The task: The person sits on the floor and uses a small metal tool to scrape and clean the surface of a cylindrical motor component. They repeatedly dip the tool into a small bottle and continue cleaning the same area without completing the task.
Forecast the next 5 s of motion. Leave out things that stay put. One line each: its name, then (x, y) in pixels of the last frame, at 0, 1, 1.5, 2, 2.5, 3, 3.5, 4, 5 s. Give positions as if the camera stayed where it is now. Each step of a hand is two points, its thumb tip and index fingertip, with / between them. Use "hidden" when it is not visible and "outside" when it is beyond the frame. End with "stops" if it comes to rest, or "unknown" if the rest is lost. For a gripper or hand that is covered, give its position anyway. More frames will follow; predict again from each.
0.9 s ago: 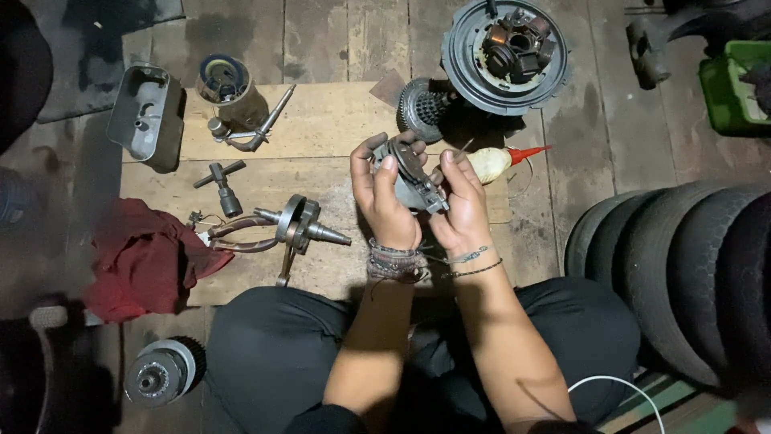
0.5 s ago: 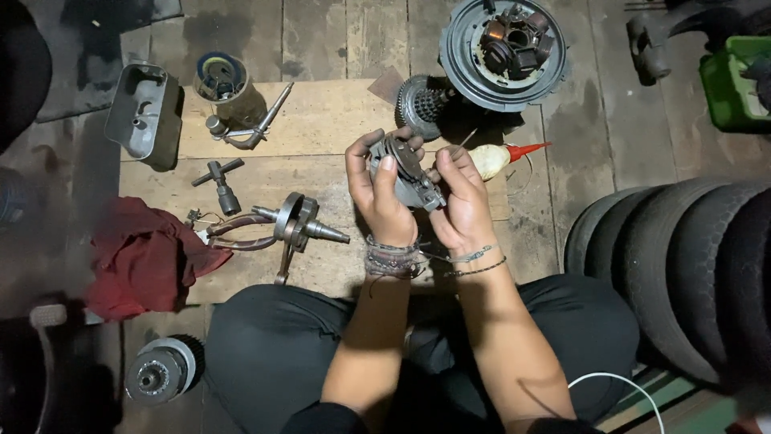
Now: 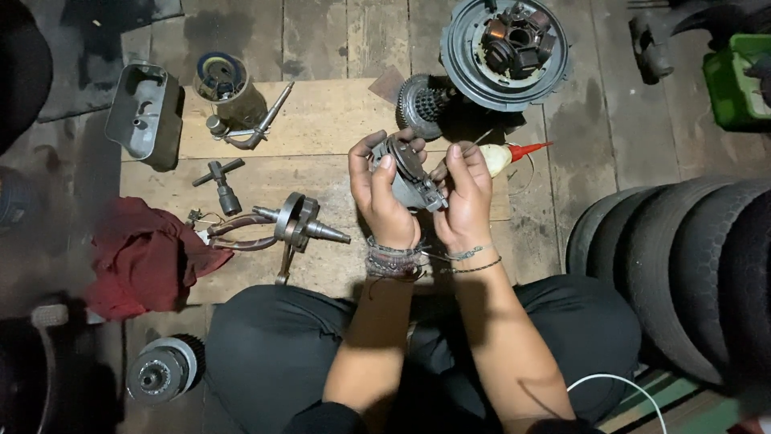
grey metal motor component with round disc: (407, 175) (407, 175) (405, 174) (404, 174) (404, 174) (404, 174) (385, 172) (386, 173) (394, 176)
thin metal scraping tool: (464, 152) (457, 157) (461, 155) (460, 156) (453, 156) (464, 153) (488, 153) (491, 161) (471, 166)
left hand: (388, 159)/(380, 137) (389, 158)/(383, 136) (375, 157)/(376, 138) (375, 159)/(375, 137) (375, 158)/(376, 136) (375, 159)/(378, 137) (357, 167)/(346, 142) (364, 170)/(347, 146) (383, 174)/(360, 147)
right hand: (454, 146)/(451, 150) (456, 148)/(450, 155) (457, 145)/(453, 151) (455, 146)/(451, 152) (441, 150)/(438, 155) (451, 146)/(448, 149) (470, 149)/(475, 143) (456, 157)/(466, 154) (439, 164)/(443, 157)

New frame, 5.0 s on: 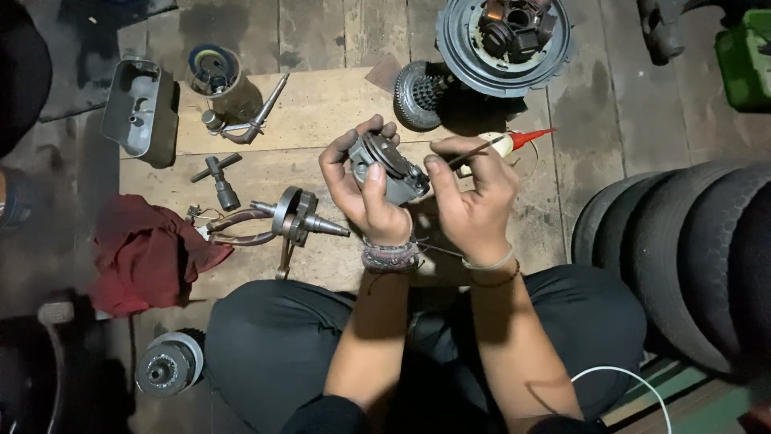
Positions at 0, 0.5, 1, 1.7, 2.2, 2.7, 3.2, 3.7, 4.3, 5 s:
grey metal motor component with round disc: (387, 168) (399, 168) (382, 163) (380, 163) (369, 164) (380, 164) stops
thin metal scraping tool: (466, 156) (462, 151) (482, 140) (460, 158) (441, 165) (449, 161) (462, 151) (445, 153) (455, 154) (464, 146)
left hand: (374, 166)/(352, 138) (399, 165)/(378, 133) (374, 155)/(351, 133) (362, 153)/(346, 136) (350, 160)/(334, 144) (363, 157)/(347, 137) (371, 150)/(354, 133) (376, 151)/(361, 135) (364, 151)/(349, 136) (362, 154)/(351, 137)
right hand: (433, 154)/(437, 147) (435, 155)/(432, 144) (460, 141)/(458, 130) (424, 157)/(424, 148) (415, 160)/(406, 154) (423, 155)/(417, 146) (444, 147)/(435, 130) (425, 149)/(417, 137) (437, 146)/(428, 138) (441, 142)/(439, 132)

